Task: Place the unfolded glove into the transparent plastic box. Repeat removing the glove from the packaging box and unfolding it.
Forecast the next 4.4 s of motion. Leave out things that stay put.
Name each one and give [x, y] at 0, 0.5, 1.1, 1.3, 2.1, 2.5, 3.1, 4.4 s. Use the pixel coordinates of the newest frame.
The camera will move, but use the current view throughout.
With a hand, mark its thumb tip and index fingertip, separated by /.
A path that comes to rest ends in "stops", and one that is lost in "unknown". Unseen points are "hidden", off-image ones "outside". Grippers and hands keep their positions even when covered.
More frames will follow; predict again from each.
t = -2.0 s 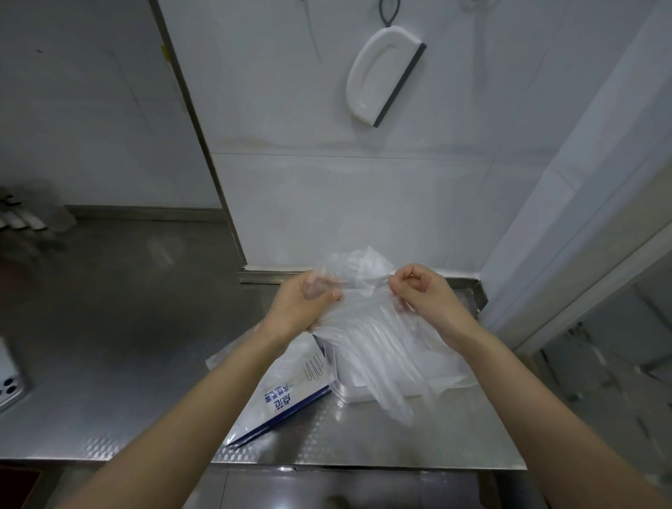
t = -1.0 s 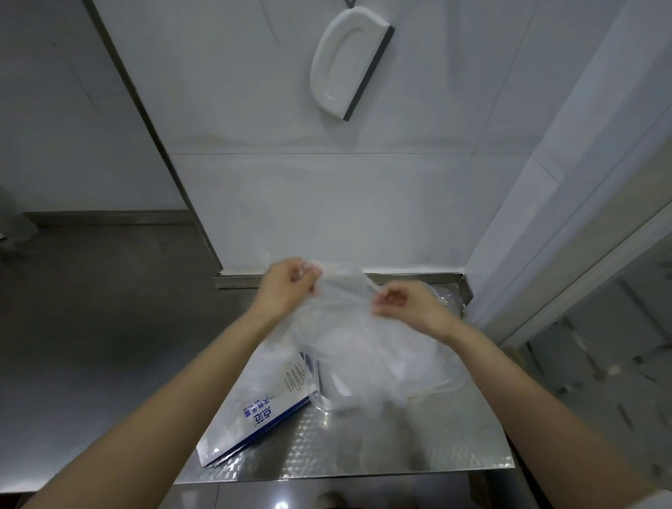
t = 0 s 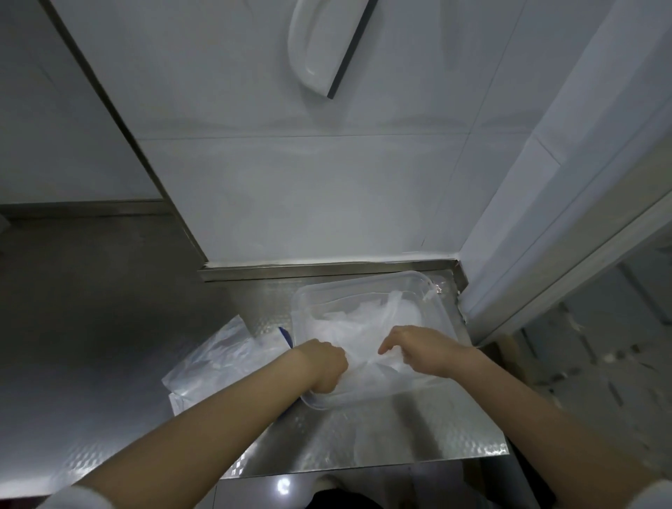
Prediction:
white and blue glove packaging box: [233, 386] [233, 386] [233, 386] [233, 386] [233, 386] [237, 402] stops
clear disposable plastic glove: [218, 362] [218, 362] [218, 362] [218, 362] [219, 379] [251, 357] [291, 339] [371, 276]
left hand: [334, 370]/[328, 371] [344, 369]/[349, 336] [350, 358]/[347, 339] [309, 320]/[321, 306] [224, 345]/[219, 348] [257, 407]/[251, 386] [273, 312]/[280, 304] [328, 268]/[328, 275]
right hand: [405, 350]/[376, 345] [377, 358]/[359, 331] [380, 333]/[361, 304] [334, 315]/[316, 279] [235, 349]/[236, 350] [277, 313]/[274, 327] [310, 292]/[322, 301] [427, 265]/[410, 256]

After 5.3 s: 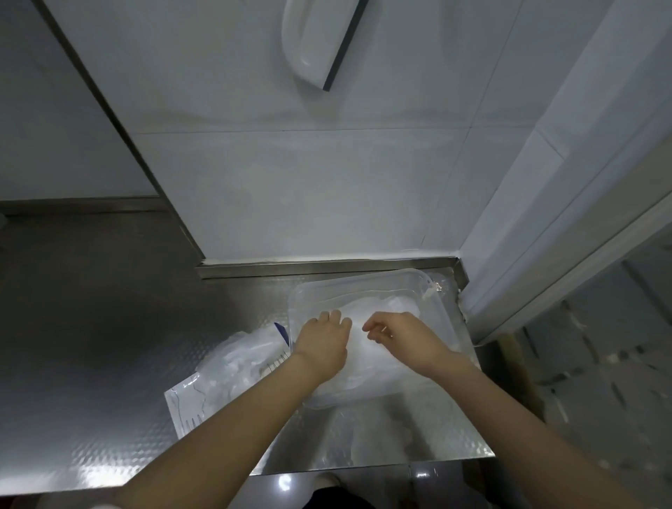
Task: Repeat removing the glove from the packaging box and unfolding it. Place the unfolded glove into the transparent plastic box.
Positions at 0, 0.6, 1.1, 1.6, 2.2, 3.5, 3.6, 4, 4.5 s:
white and blue glove packaging box: [229, 388] [229, 388] [229, 388] [229, 388] [236, 386] [242, 389] [245, 387] stops
clear disposable plastic glove: [239, 359] [239, 359] [240, 361] [240, 362] [235, 349] [241, 363] [250, 366] [249, 362] [260, 316]
left hand: [340, 337]/[343, 320] [331, 375]/[346, 331] [274, 337]/[280, 319] [216, 345]/[219, 351] [205, 355]/[213, 346] [250, 357]/[240, 344] [245, 365]/[238, 352] [251, 379]/[235, 372] [247, 393]/[236, 369]
right hand: [373, 329]/[362, 324] [392, 370]/[372, 322] [304, 329]/[291, 310] [268, 339]/[255, 332] [254, 332]/[253, 332] [246, 351]/[254, 356] [253, 351]/[259, 356] [257, 331]/[266, 342] [289, 247]/[288, 262]

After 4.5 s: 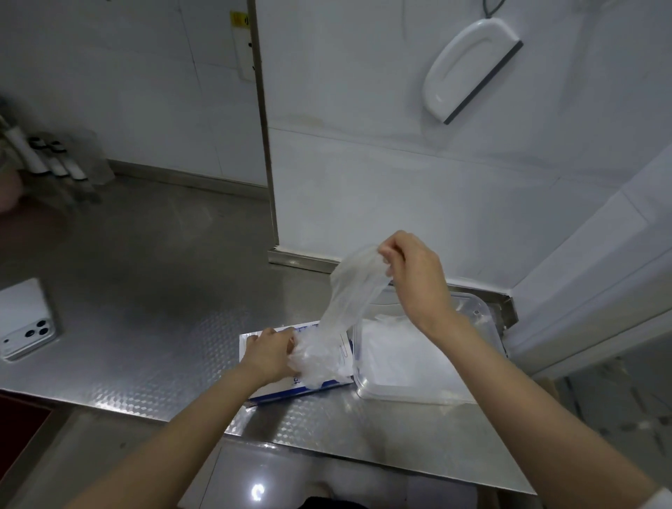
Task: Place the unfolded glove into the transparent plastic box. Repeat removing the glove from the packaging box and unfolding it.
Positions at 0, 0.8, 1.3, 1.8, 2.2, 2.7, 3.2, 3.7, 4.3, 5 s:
white and blue glove packaging box: [295, 363] [278, 364] [278, 364] [278, 364] [278, 364] [278, 364] [278, 364] [278, 364] [278, 364] [287, 359]
clear disposable plastic glove: [346, 299] [360, 298] [381, 322] [398, 318] [451, 284] [409, 347] [409, 356] [406, 360] hidden hidden
clear disposable plastic glove: hidden [325, 371] [325, 371] [325, 371] [325, 371] [325, 371] [325, 371] [325, 371] [325, 371] [318, 351]
left hand: [301, 369]/[296, 346] [343, 260]/[357, 267] [357, 279]/[350, 274] [382, 270]/[379, 273] [432, 283]/[424, 283] [378, 352]/[381, 353] [403, 354]/[407, 327] [382, 381]/[391, 338] [351, 311]/[358, 304] [306, 363]/[285, 335]
right hand: [386, 245]/[382, 258] [373, 279]/[378, 284] [413, 278]/[415, 287] [428, 310]/[428, 302] [486, 274]/[491, 277] [444, 360]/[433, 349] [419, 341]/[412, 323] [428, 383]/[421, 331] [368, 315]/[361, 295] [319, 315]/[323, 335]

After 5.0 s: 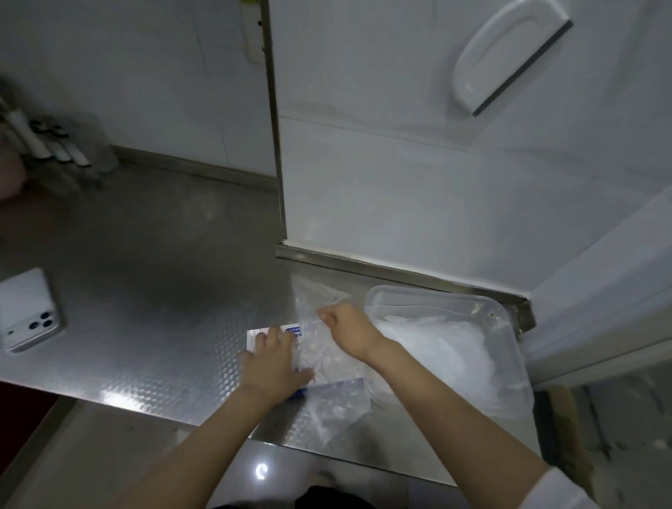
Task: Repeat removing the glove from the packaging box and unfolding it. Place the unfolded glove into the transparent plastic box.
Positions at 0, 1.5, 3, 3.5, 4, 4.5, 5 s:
clear disposable plastic glove: [328, 357] [383, 322] [425, 351] [421, 361] [420, 359] hidden hidden
clear disposable plastic glove: hidden hidden [317, 356] [317, 356] [317, 356] [321, 368] [324, 381]
left hand: [313, 366]/[292, 335] [340, 315]/[343, 328] [397, 373]/[443, 354] [389, 355]/[406, 329] [382, 388]/[400, 335] [400, 314]/[418, 291] [305, 365]/[310, 331]
right hand: [328, 317]/[333, 338] [435, 297]/[441, 276] [467, 356]/[436, 347] [435, 347]/[425, 330] [438, 375]/[430, 332] [424, 329]/[413, 313] [333, 373]/[332, 324]

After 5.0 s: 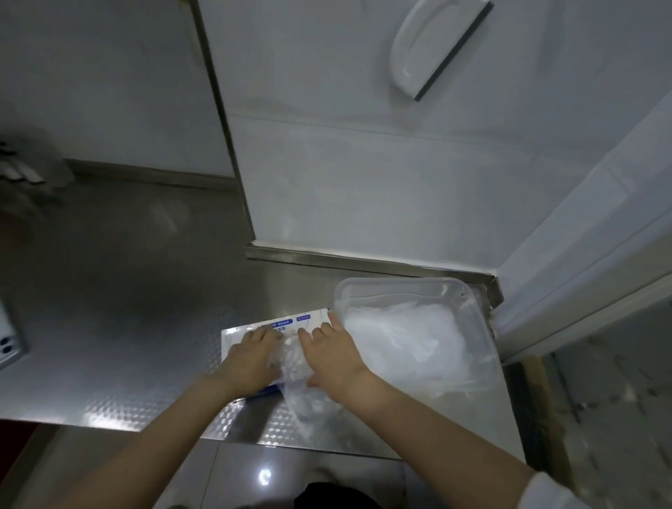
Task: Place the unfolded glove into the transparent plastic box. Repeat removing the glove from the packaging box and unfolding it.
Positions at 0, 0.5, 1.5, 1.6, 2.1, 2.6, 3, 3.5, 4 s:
clear disposable plastic glove: [299, 376] [304, 368] [354, 329] [354, 330] [359, 327] [372, 317] [373, 327] [380, 336] [407, 334]
clear disposable plastic glove: hidden hidden hidden hidden [327, 340] [313, 338] [316, 370] [309, 374] [309, 374]
left hand: [280, 363]/[283, 329] [283, 374]/[284, 328] [342, 298]/[345, 303] [339, 295]/[341, 305] [337, 289]/[332, 302] [282, 301]/[269, 307] [287, 352]/[297, 347] [325, 311]/[313, 273] [368, 303]/[373, 313]
right hand: [308, 368]/[303, 319] [317, 326]/[314, 325] [384, 289]/[383, 301] [385, 295]/[380, 295] [373, 304]/[379, 293] [399, 296]/[395, 308] [399, 306]/[395, 317] [402, 308]/[396, 319] [433, 295]/[431, 307]

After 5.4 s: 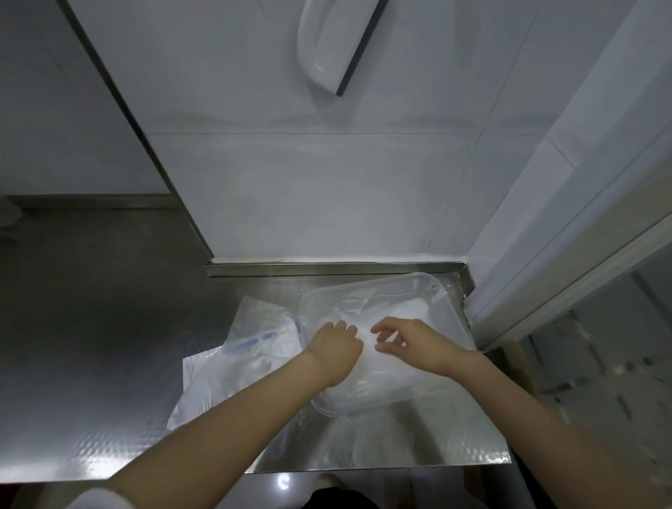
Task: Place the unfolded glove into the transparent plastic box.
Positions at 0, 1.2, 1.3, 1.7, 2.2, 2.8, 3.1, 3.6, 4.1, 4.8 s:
clear disposable plastic glove: [244, 352] [266, 358] [262, 360] [254, 328] [329, 312] [353, 324] [359, 338] [376, 324] [375, 325] [369, 339]
left hand: [343, 347]/[352, 340] [253, 350]/[239, 333] [244, 349]/[242, 355] [255, 319]/[258, 323] [294, 330]/[285, 332] [348, 314]/[340, 271] [325, 329]/[338, 332] [341, 276]/[352, 278] [327, 336]/[338, 340] [348, 357]/[354, 325]
right hand: [373, 345]/[368, 328] [291, 373]/[275, 344] [280, 371]/[276, 345] [269, 309]/[304, 295] [360, 286]/[375, 291] [374, 306]/[360, 284] [394, 337]/[369, 335] [419, 284]/[402, 279] [412, 342]/[371, 318] [382, 348]/[369, 319]

